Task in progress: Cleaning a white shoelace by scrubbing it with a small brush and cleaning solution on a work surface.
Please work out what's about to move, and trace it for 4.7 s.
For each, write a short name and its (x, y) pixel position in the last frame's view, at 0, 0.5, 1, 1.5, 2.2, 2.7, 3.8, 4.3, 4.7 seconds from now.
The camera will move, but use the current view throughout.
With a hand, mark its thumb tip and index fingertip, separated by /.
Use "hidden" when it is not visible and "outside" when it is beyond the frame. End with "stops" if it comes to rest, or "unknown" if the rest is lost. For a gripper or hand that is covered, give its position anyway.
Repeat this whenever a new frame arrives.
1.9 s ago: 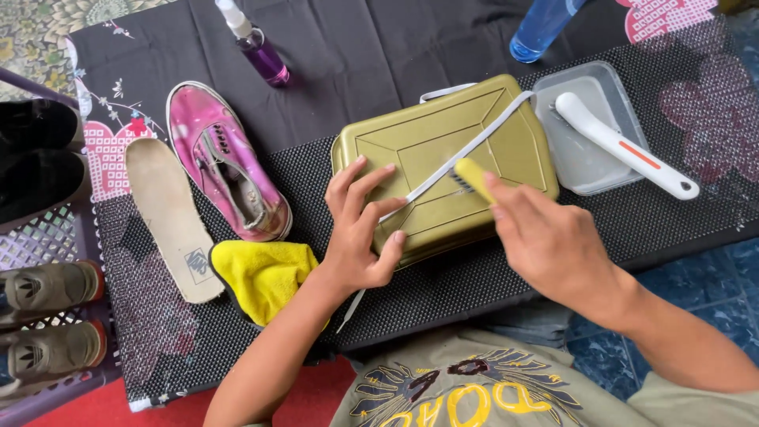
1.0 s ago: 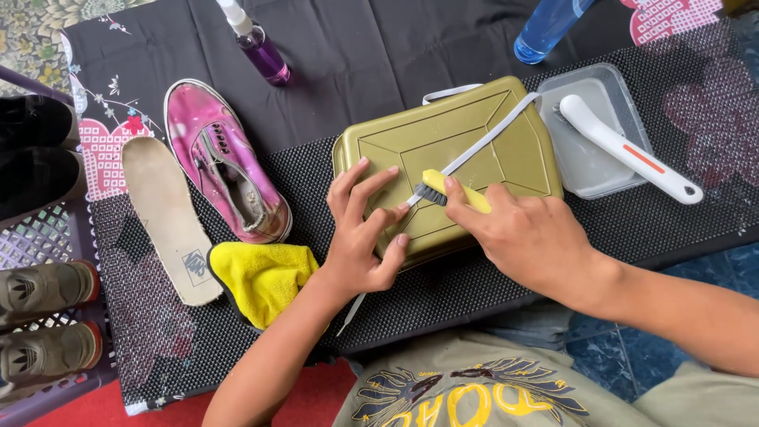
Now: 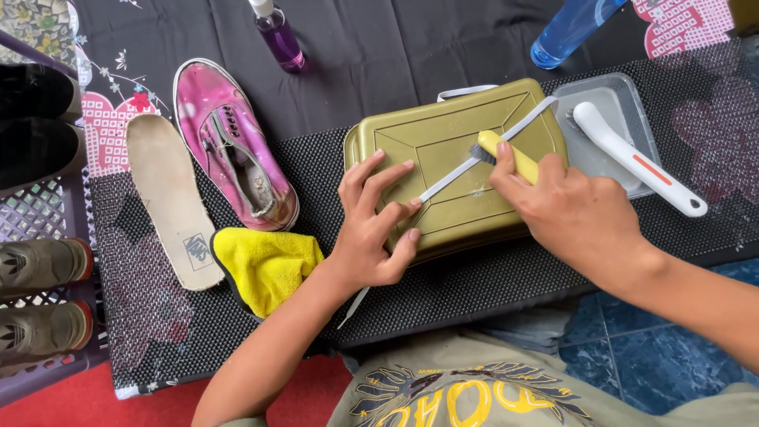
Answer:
small yellow scrub brush: (506, 155) (513, 151) (468, 190) (508, 159) (474, 178) (459, 192) (515, 150) (464, 188) (470, 188)
right hand: (542, 175)/(506, 155) (543, 180)/(509, 144) (502, 208)/(462, 186) (540, 177)/(506, 158) (502, 202)/(471, 165) (493, 210)/(454, 189) (543, 169)/(514, 149) (495, 212)/(460, 177) (502, 208)/(466, 185)

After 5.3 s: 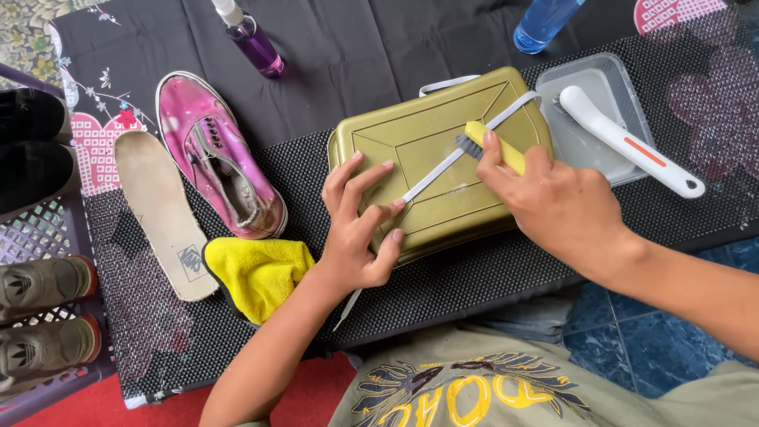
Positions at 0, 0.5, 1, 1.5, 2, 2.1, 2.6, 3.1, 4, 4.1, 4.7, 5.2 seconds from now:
small yellow scrub brush: (493, 147) (486, 159) (448, 187) (474, 163) (500, 140) (502, 141) (444, 194) (455, 181) (493, 142) (470, 162) (448, 188) (470, 166)
right hand: (525, 165)/(490, 144) (516, 187)/(483, 148) (487, 206)/(444, 181) (516, 178)/(475, 159) (535, 161)/(498, 137) (540, 161)/(500, 136) (480, 214)/(441, 185) (492, 186)/(456, 178) (523, 168)/(490, 138) (500, 184)/(469, 152) (454, 202)/(452, 183) (483, 176)/(475, 162)

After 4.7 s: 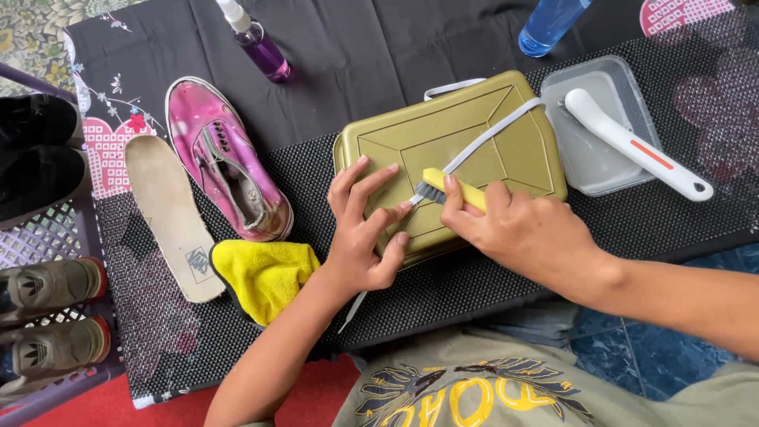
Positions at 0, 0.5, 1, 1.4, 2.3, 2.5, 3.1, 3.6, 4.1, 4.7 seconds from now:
small yellow scrub brush: (453, 190) (474, 167) (499, 146) (459, 185) (480, 166) (493, 155) (506, 146) (453, 195) (474, 172) (505, 144)
right hand: (458, 204)/(456, 184) (488, 178)/(480, 164) (531, 157)/(503, 146) (497, 204)/(460, 174) (519, 180)/(484, 166) (528, 171)/(495, 156) (543, 171)/(503, 141) (491, 212)/(449, 189) (513, 184)/(477, 172) (539, 161)/(505, 144)

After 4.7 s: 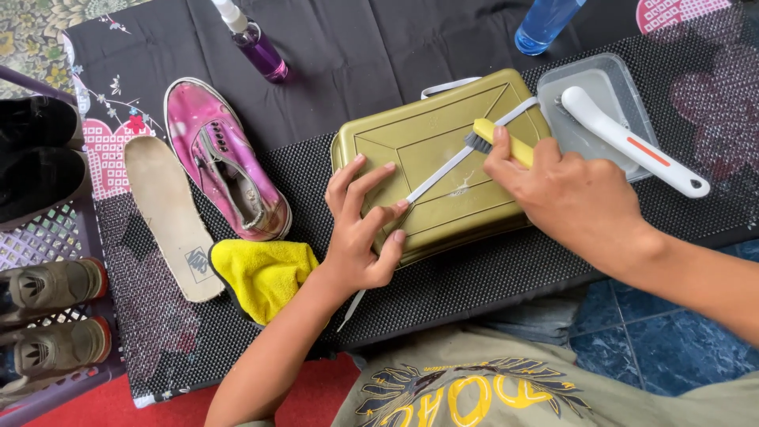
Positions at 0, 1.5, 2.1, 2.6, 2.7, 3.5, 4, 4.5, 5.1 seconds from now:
small yellow scrub brush: (502, 141) (503, 139) (454, 185) (464, 175) (473, 166) (516, 131) (446, 198) (470, 172) (502, 140)
right hand: (536, 157)/(502, 141) (539, 158)/(502, 138) (492, 200)/(455, 173) (489, 180)/(468, 172) (506, 171)/(479, 162) (552, 150)/(517, 125) (486, 218)/(445, 188) (507, 184)/(474, 171) (536, 157)/(502, 137)

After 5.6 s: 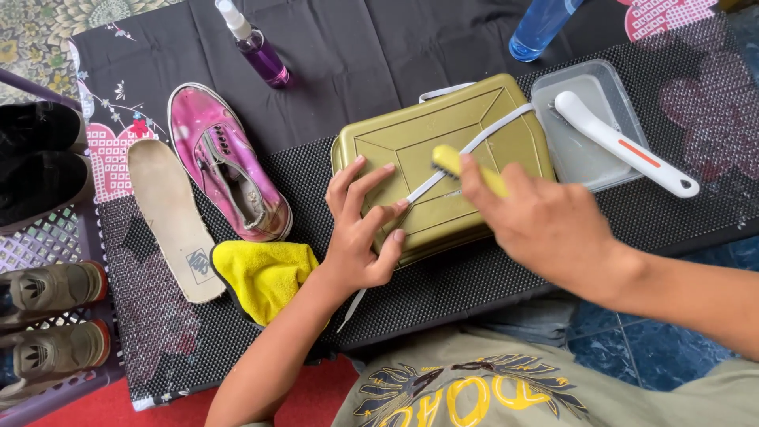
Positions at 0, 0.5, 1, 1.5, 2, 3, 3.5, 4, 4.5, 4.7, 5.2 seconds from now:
small yellow scrub brush: (467, 170) (451, 189) (484, 156) (502, 138) (444, 195) (494, 149) (498, 141) (444, 190) (467, 172) (481, 159) (497, 145)
right hand: (501, 190)/(467, 160) (473, 196)/(454, 182) (522, 168)/(488, 157) (541, 153)/(506, 133) (484, 212)/(443, 184) (534, 162)/(498, 148) (535, 163)/(498, 134) (485, 205)/(442, 184) (504, 181)/(472, 173) (518, 170)/(486, 159) (537, 158)/(502, 142)

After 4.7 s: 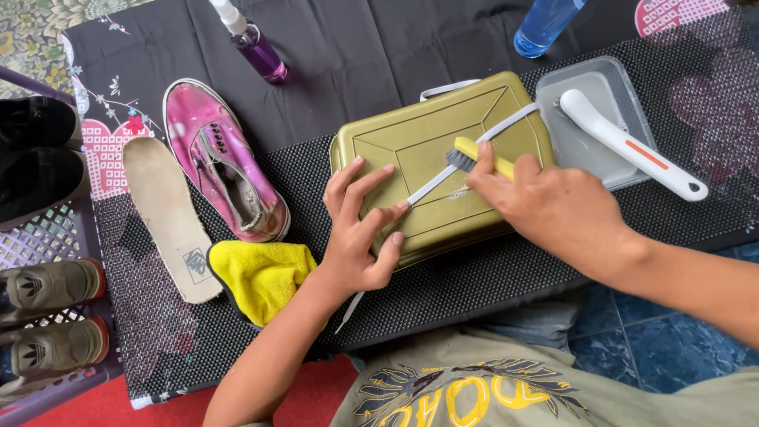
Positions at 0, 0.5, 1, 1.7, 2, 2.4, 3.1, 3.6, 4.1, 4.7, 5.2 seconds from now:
small yellow scrub brush: (483, 159) (500, 144) (485, 157) (457, 184) (479, 164) (497, 147) (611, 139) (589, 139) (583, 139) stops
right hand: (521, 170)/(488, 159) (541, 158)/(505, 141) (521, 179)/(486, 150) (490, 186)/(462, 179) (521, 168)/(486, 161) (538, 156)/(503, 145) (618, 163)/(625, 135) (597, 158)/(599, 135) (586, 154)/(590, 139) (587, 157)/(591, 139) (588, 161)/(593, 138)

